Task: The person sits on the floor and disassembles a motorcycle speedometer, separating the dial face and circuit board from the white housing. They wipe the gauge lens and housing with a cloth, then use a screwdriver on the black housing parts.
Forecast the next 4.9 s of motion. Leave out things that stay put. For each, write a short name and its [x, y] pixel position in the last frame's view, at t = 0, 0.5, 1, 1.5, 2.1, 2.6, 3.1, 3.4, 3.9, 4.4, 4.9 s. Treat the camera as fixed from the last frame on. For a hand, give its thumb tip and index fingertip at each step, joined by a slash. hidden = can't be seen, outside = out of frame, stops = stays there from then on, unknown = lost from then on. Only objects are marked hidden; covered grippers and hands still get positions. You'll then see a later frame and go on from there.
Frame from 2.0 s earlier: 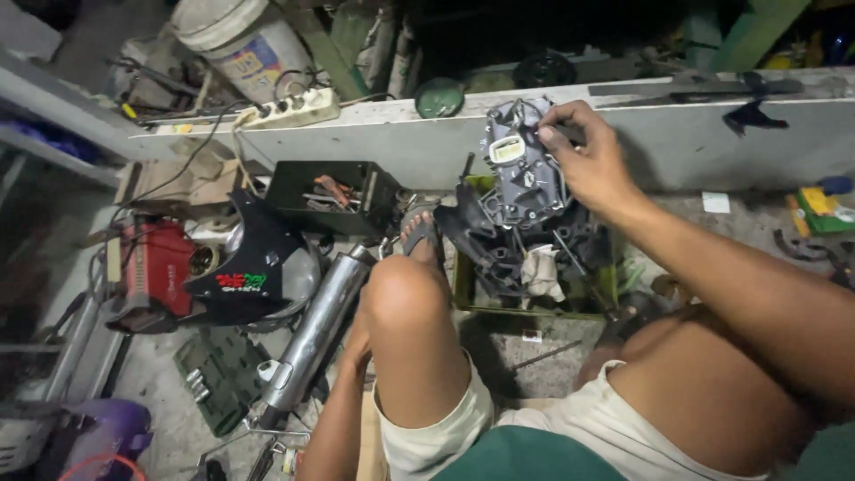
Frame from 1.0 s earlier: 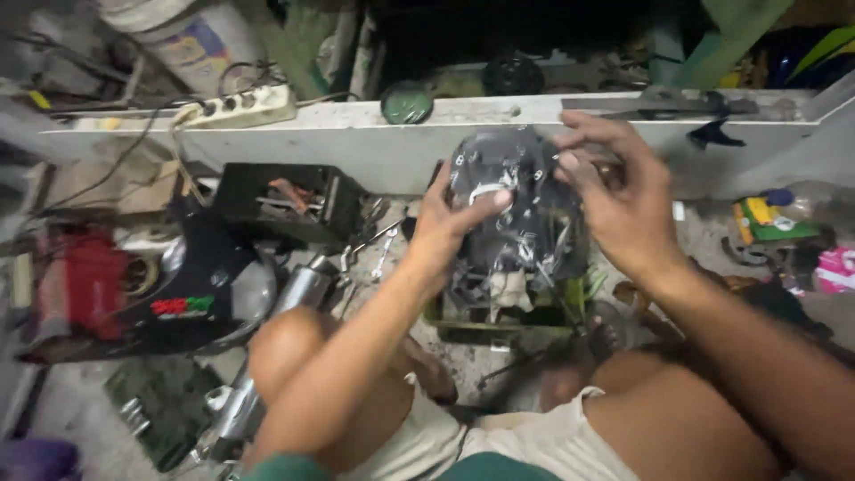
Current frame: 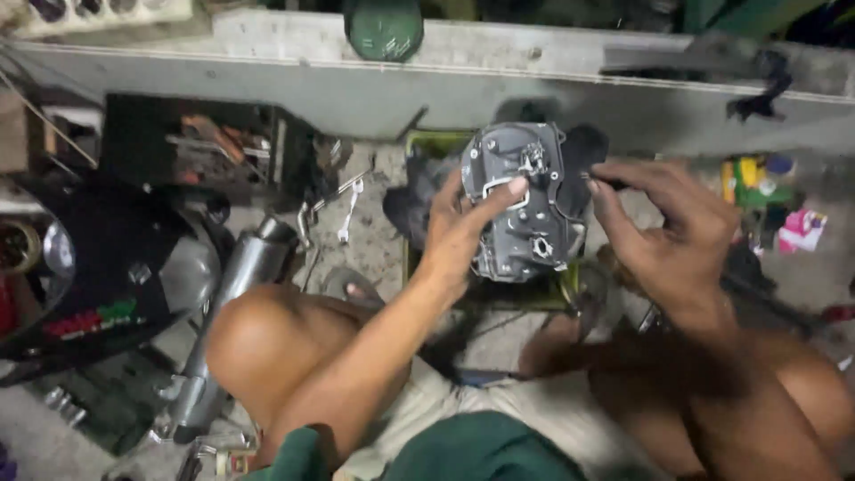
gray speedometer housing: [518, 200] [483, 217] [479, 220] [484, 225] [484, 227] [483, 230] [465, 220] [465, 221] [459, 214] [470, 198] [485, 204]
black and yellow screwdriver: [564, 293] [564, 293] [564, 293] [564, 293] [564, 293] [564, 293] [564, 293] [553, 279] [597, 228] [618, 204] [590, 240]
small silver screw: [585, 175] [512, 201] [511, 206] hidden hidden hidden hidden hidden hidden hidden hidden
left hand: [514, 192]/[500, 164] [474, 218]/[462, 171] [492, 211]/[456, 167] [491, 218]/[453, 174] [491, 218]/[458, 180] [484, 224]/[453, 185] [462, 208]/[435, 181] [452, 214]/[427, 191] [450, 216]/[426, 191] [466, 210]/[422, 173] [477, 221]/[442, 188]
right hand: [601, 193]/[606, 167] [528, 211]/[520, 198] [516, 209]/[514, 205] [523, 221]/[524, 208] [524, 211]/[533, 199] [519, 211]/[544, 204] [538, 288]/[565, 264] [567, 307]/[570, 287] [636, 251]/[635, 235] [661, 246]/[664, 197] [585, 272]/[608, 224]

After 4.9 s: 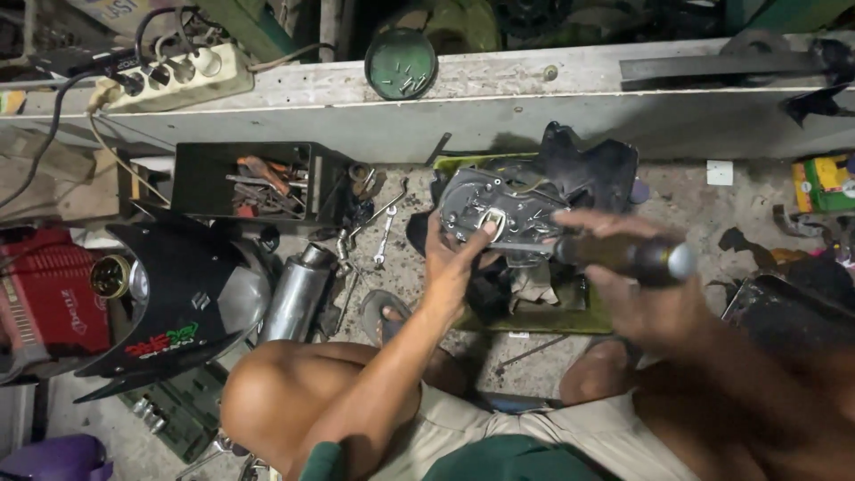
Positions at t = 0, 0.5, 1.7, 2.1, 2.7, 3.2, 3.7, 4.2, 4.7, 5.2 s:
gray speedometer housing: [500, 214] [495, 214] [494, 216] [501, 216] [504, 219] [503, 215] [496, 215] [491, 213] [479, 208] [471, 203]
black and yellow screwdriver: [581, 250] [475, 246] [450, 235] [501, 248] [524, 243] [506, 226] [466, 230] [436, 231] [453, 234] [483, 204]
left hand: [487, 233]/[456, 202] [486, 234]/[454, 205] [494, 242]/[450, 205] [498, 245]/[454, 212] [502, 251]/[460, 216] [497, 248]/[457, 211] [488, 242]/[449, 207] [484, 240]/[446, 206] [479, 238]/[428, 212] [474, 233]/[422, 193]
right hand: [588, 280]/[602, 232] [651, 295]/[567, 254] [554, 263]/[561, 221] [560, 279]/[601, 196] [608, 298]/[623, 241] [649, 259]/[604, 239] [608, 317]/[568, 284] [608, 327]/[569, 295] [628, 300]/[596, 272] [622, 349]/[589, 273]

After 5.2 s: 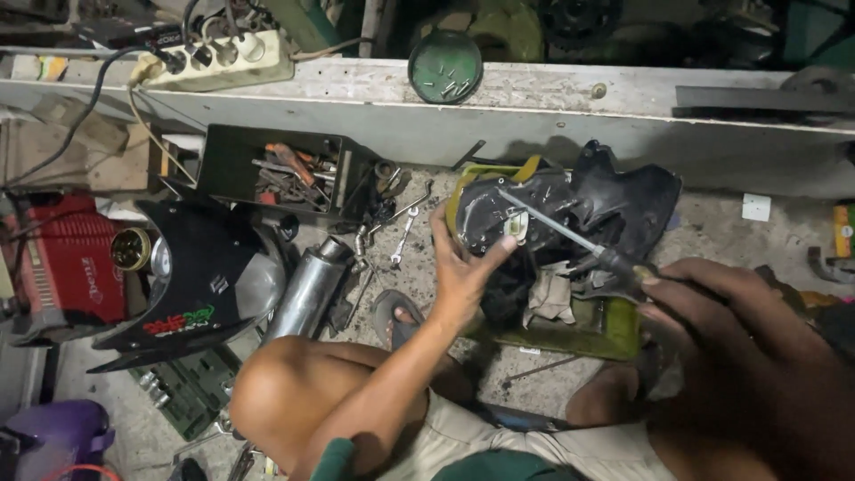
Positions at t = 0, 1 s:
black and yellow screwdriver: [612, 259] [644, 261]
left hand: [511, 246]/[459, 198] [519, 252]/[494, 191]
right hand: [663, 387]/[642, 307] [699, 311]/[717, 278]

